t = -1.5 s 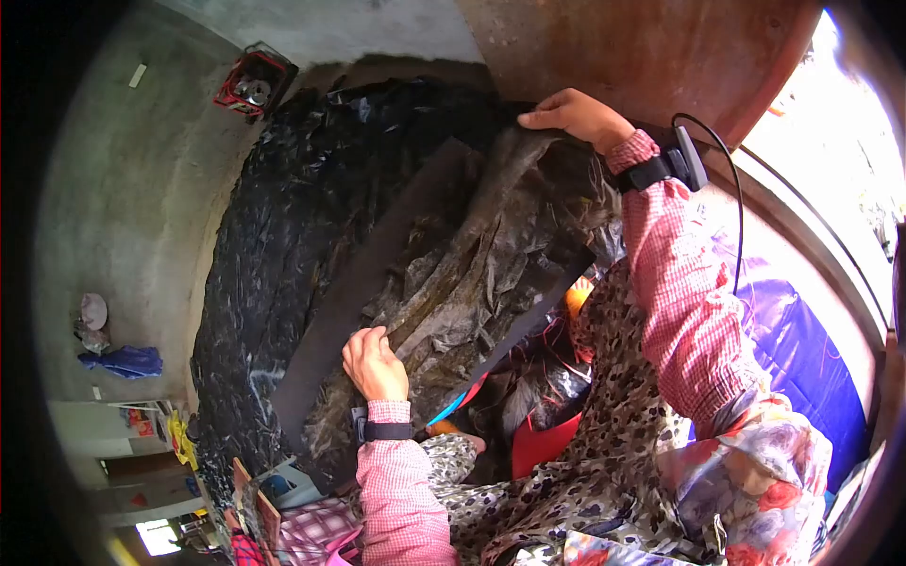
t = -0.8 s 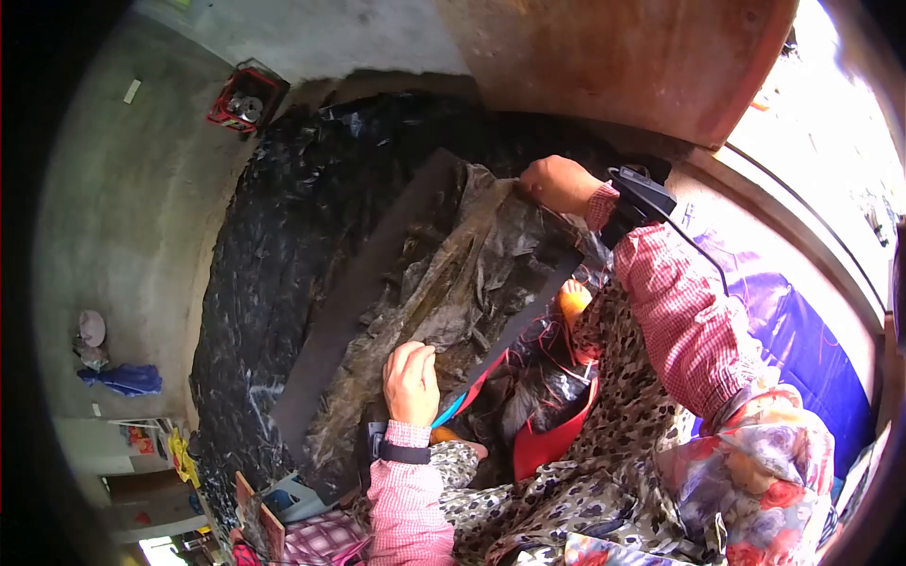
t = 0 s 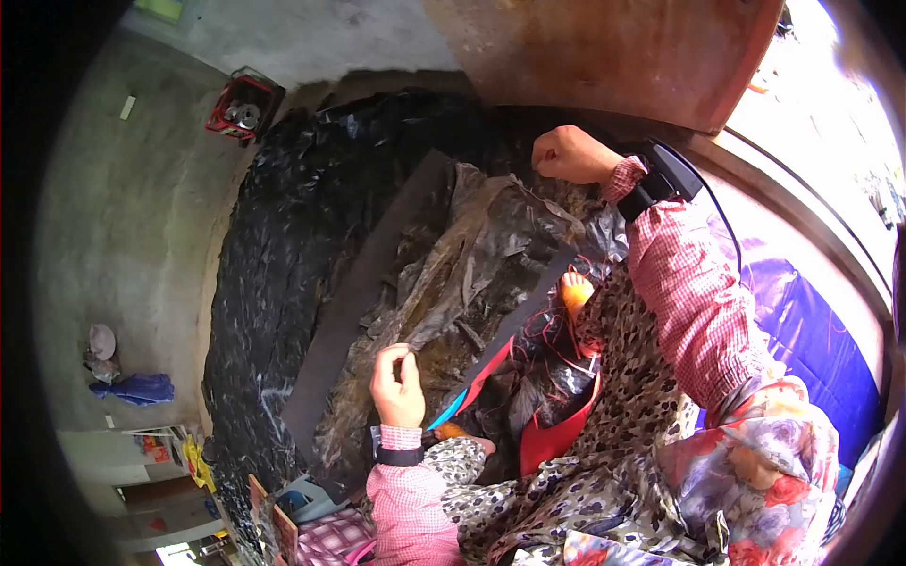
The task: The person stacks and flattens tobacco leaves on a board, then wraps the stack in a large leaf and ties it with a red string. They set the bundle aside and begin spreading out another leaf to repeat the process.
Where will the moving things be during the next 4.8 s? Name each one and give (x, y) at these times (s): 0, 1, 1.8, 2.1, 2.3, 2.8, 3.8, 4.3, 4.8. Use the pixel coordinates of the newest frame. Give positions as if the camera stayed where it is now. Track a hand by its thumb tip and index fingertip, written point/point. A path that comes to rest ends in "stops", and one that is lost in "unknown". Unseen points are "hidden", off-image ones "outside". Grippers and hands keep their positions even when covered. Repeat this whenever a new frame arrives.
long olive-brown leaf: (442, 280) (442, 280) (442, 280) (442, 280) (442, 280) (450, 270) (389, 335) (387, 362) (411, 333)
narrow grey-brown leaf strip: (460, 290) (470, 296) (468, 268) (487, 270) (485, 290) stops
left hand: (408, 358)/(405, 353) (426, 381)/(423, 376) (400, 366)/(397, 359) (425, 374)/(423, 368) (444, 378)/(443, 370) (412, 287)/(406, 282) (277, 561)/(273, 556) (345, 467)/(337, 458) (322, 472)/(320, 461)
right hand: (542, 169)/(538, 166) (490, 168)/(501, 166) (528, 186)/(517, 180) (552, 189)/(544, 185) (526, 175)/(515, 170) (484, 178)/(489, 165) (444, 355)/(432, 345) (426, 392)/(408, 380) (425, 404)/(420, 396)

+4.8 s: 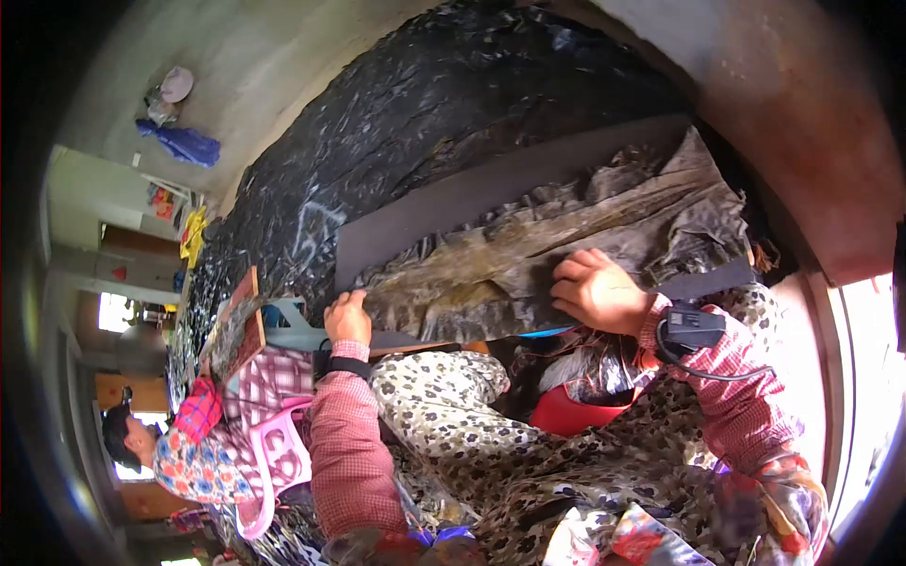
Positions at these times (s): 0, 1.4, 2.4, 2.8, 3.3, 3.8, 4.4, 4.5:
long olive-brown leaf: (552, 238) (601, 198) stops
large dark leaf with yellow tip: hidden hidden hidden (694, 206) (722, 206) (725, 202) (729, 197) (747, 210)
left hand: (357, 307)/(363, 296) (561, 311)/(560, 281) (548, 309)/(544, 279) (548, 309)/(545, 280) (443, 304)/(438, 280) unknown
right hand: (562, 307)/(562, 296) (698, 150)/(702, 146) (705, 227)/(703, 225) (695, 232)/(695, 237) (741, 223)/(736, 215) unknown

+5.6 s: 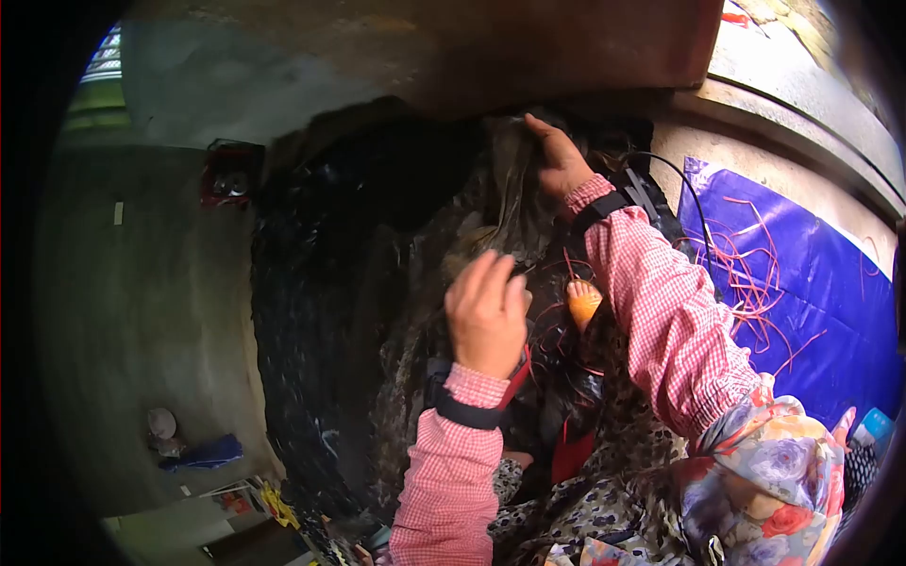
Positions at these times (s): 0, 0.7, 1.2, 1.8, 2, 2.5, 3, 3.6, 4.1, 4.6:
large dark leaf with yellow tip: (507, 191) (453, 173) (416, 337) (405, 356) (404, 368) (401, 410) (408, 401) (446, 337) (421, 372) (414, 410)
left hand: (517, 284)/(506, 261) (354, 361)/(358, 333) (337, 428)/(362, 400) (343, 407)/(334, 389) (322, 429)/(318, 406) (350, 507)/(318, 500) (385, 473)/(375, 458) (407, 268)/(401, 263) (345, 363)/(341, 351) (402, 446)/(385, 426)
right hand: (524, 113)/(504, 123) (430, 188)/(434, 193) (458, 421)/(431, 404) (456, 419)/(431, 403) (454, 417)/(426, 401) (449, 407)/(429, 396) (422, 326)/(414, 306) (479, 296)/(495, 282) (467, 269)/(474, 252) (406, 379)/(399, 373)

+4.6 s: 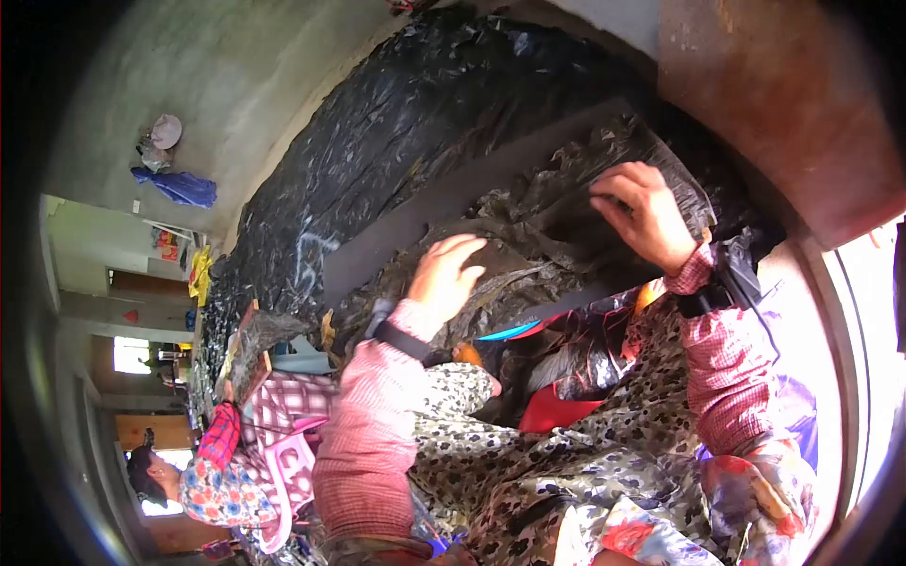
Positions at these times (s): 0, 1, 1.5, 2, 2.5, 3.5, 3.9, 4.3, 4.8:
large dark leaf with yellow tip: (531, 248) (509, 255) (567, 231) (564, 236) (517, 256) (461, 284) (450, 291) (448, 298) (454, 288)
left hand: (477, 274)/(480, 241) (472, 285)/(457, 268) (452, 279)/(453, 258) (467, 267)/(464, 249) (453, 274)/(443, 252) (288, 424)/(286, 424) (396, 320)/(385, 310) (400, 317)/(385, 299) (406, 308)/(389, 281)
right hand: (600, 205)/(602, 195) (563, 245)/(548, 209) (674, 166)/(687, 152) (683, 192)/(687, 186) (605, 213)/(602, 181) (566, 252)/(549, 216) (553, 253)/(542, 230) (560, 246)/(555, 226) (573, 243)/(565, 230)

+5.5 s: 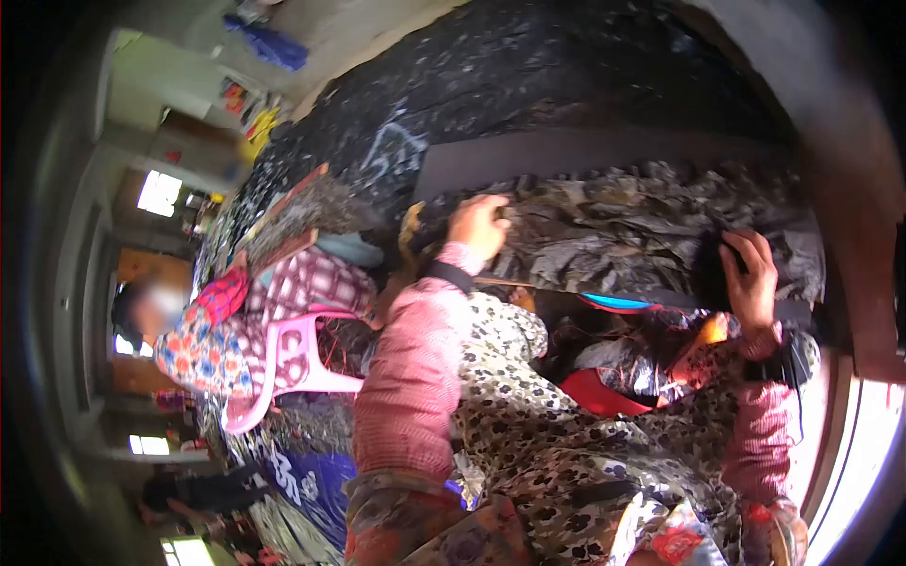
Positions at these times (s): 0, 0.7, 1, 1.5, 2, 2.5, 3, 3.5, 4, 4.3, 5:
large dark leaf with yellow tip: (616, 233) (631, 232) (625, 234) (624, 233) (623, 235) (651, 229) (677, 233) (662, 231) (663, 222) (670, 226) (671, 230)
left hand: (503, 222)/(500, 200) (514, 240)/(524, 224) (452, 251)/(446, 218) (441, 272)/(432, 260) (475, 272)/(460, 269) (508, 225)/(515, 226) (516, 226)/(527, 189) (531, 232)/(539, 201) (532, 247)/(527, 215) (532, 231)/(524, 196) (335, 286)/(328, 276)
right hand: (728, 252)/(729, 237) (726, 249)/(728, 234) (725, 249)/(728, 235) (720, 248)/(721, 234) (718, 250)/(720, 237) (714, 252)/(716, 238) (578, 295)/(561, 268) (681, 232)/(672, 203) (628, 262)/(634, 216) (623, 262)/(632, 200) (670, 232)/(673, 212)

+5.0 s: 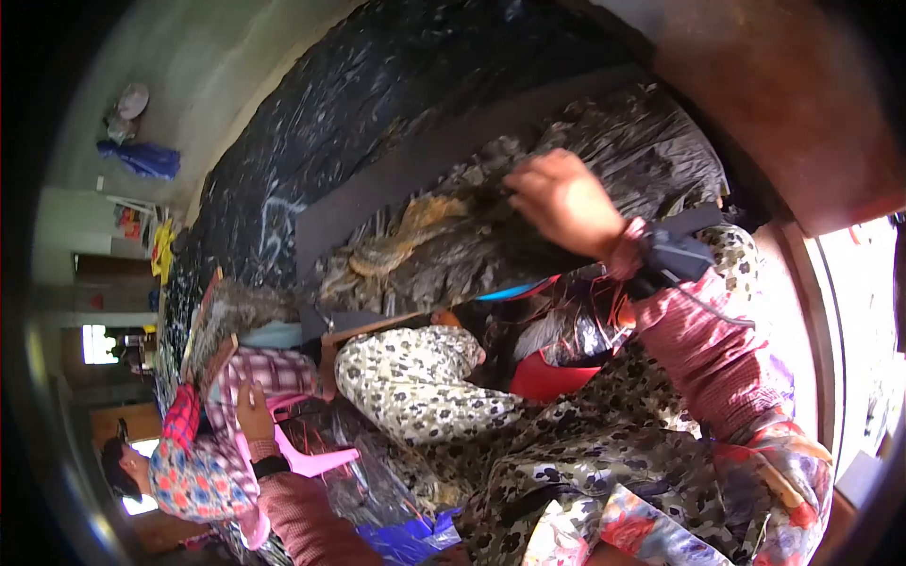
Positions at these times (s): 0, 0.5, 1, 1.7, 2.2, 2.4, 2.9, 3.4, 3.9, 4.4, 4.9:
large dark leaf with yellow tip: (524, 212) (524, 212) (524, 212) (567, 187) (563, 186) (571, 183) (584, 171) (583, 170) (581, 175) (597, 179) (536, 191)
left hand: (261, 383)/(254, 376) (466, 330)/(454, 304) (495, 326)/(484, 303) (499, 315)/(495, 296) (599, 286)/(604, 265) (666, 228)/(669, 211) (661, 191)/(658, 186) (667, 212)/(665, 195) (587, 114)/(578, 109) (645, 109)/(630, 86) (345, 106)/(345, 95)
right hand: (517, 208)/(511, 187) (512, 284)/(500, 267) (573, 251)/(571, 234) (704, 217)/(708, 202) (706, 201)/(703, 188) (701, 191)/(701, 182) (708, 204)/(712, 188) (702, 213)/(706, 204) (693, 204)/(696, 192) (690, 204)/(693, 190) (671, 206)/(672, 179)

